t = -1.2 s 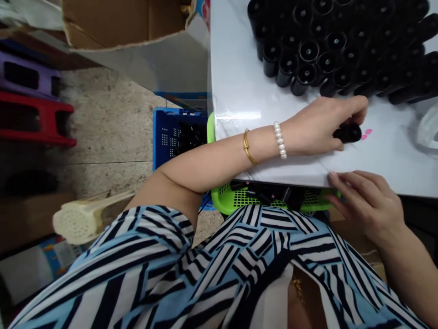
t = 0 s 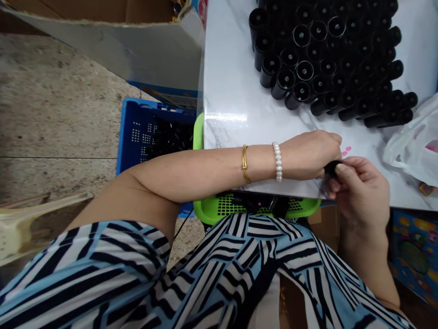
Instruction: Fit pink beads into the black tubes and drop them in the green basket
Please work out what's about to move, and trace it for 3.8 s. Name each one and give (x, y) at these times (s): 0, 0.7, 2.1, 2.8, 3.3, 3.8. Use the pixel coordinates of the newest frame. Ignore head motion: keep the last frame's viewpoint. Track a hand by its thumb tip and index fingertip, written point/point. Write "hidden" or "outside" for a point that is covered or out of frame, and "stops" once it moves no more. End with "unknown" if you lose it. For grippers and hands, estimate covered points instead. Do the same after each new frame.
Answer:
black tube: hidden hidden hidden (331, 173) (336, 177) (344, 160)
left hand: (323, 166)/(327, 171) (325, 166)/(328, 163) (326, 116)/(333, 100) (327, 179)/(339, 169) (330, 180)/(328, 174) (334, 168)/(340, 157)
right hand: (335, 166)/(342, 166) (346, 162)/(345, 160) (312, 197)/(321, 179) (348, 178)/(345, 175) (341, 172)/(346, 174) (367, 170)/(368, 171)

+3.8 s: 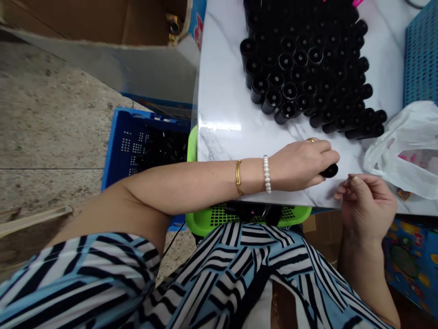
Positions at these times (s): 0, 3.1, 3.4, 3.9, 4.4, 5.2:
black tube: hidden (323, 160) (323, 158) (319, 149) (310, 150) (319, 157)
green plastic basket: (246, 214) (246, 214) (246, 214) (246, 214) (250, 211) (256, 214)
left hand: (321, 177)/(326, 167) (331, 168)/(335, 163) (327, 167)/(334, 160) (325, 160)/(332, 150) (323, 162)/(325, 152) (326, 169)/(338, 146)

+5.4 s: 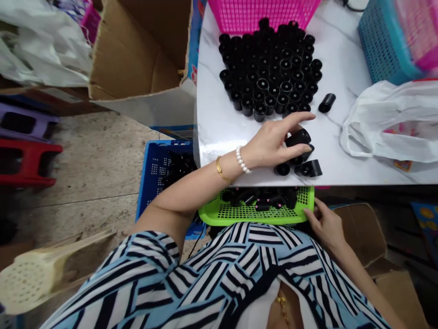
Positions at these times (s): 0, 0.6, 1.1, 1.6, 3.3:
black tube: (298, 139) (290, 139) (287, 139) (288, 139) (288, 145)
white plastic bag: (391, 122) (391, 122) (382, 113) (417, 108) (390, 86)
left hand: (309, 148)/(315, 120) (296, 147)/(298, 135) (296, 148)/(295, 137) (295, 148)/(297, 132) (339, 107)/(355, 78)
right hand: (309, 209)/(313, 199) (415, 170)/(412, 169) (436, 110)/outside outside (428, 88)/(421, 88)

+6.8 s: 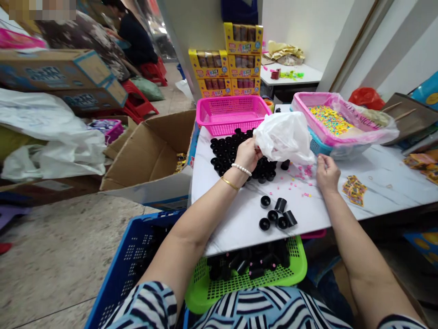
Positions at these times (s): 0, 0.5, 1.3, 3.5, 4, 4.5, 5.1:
white plastic bag: (284, 137) (286, 137) (288, 137) (323, 148) (309, 157) (306, 137) (304, 156)
left hand: (265, 134)/(261, 141) (265, 137)/(263, 142) (269, 132)/(264, 131) (324, 156)/(323, 149) (313, 174)/(310, 175) (293, 140)/(298, 135) (300, 174)/(301, 175)
right hand: (320, 158)/(317, 156) (311, 165)/(315, 156) (289, 134)/(288, 125) unknown

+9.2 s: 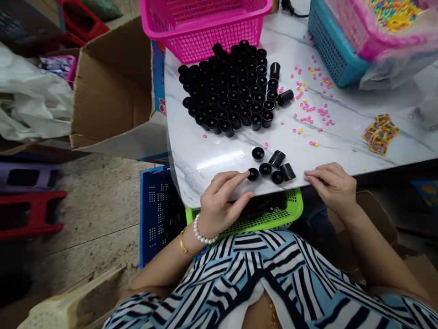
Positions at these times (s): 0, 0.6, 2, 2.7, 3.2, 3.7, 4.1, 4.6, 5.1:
black tube: (287, 172) (287, 172) (287, 172) (287, 172) (287, 172) (287, 172) (295, 158) (279, 163) (274, 164)
black tube: (253, 174) (256, 181) (263, 190) hidden hidden hidden hidden hidden hidden
black tube: (276, 159) (276, 159) (276, 159) (276, 159) (276, 159) (262, 158) (265, 162) (265, 162) (263, 150)
left hand: (251, 191)/(252, 172) (265, 190)/(258, 174) (260, 189)/(260, 189) (266, 234)/(253, 214) (276, 173)/(278, 145) (269, 172)/(266, 157) (264, 162)/(274, 146) (270, 168)/(271, 158) (269, 159)/(269, 141)
right hand: (307, 176)/(303, 174) (307, 185)/(309, 179) (257, 185)/(271, 186) unknown

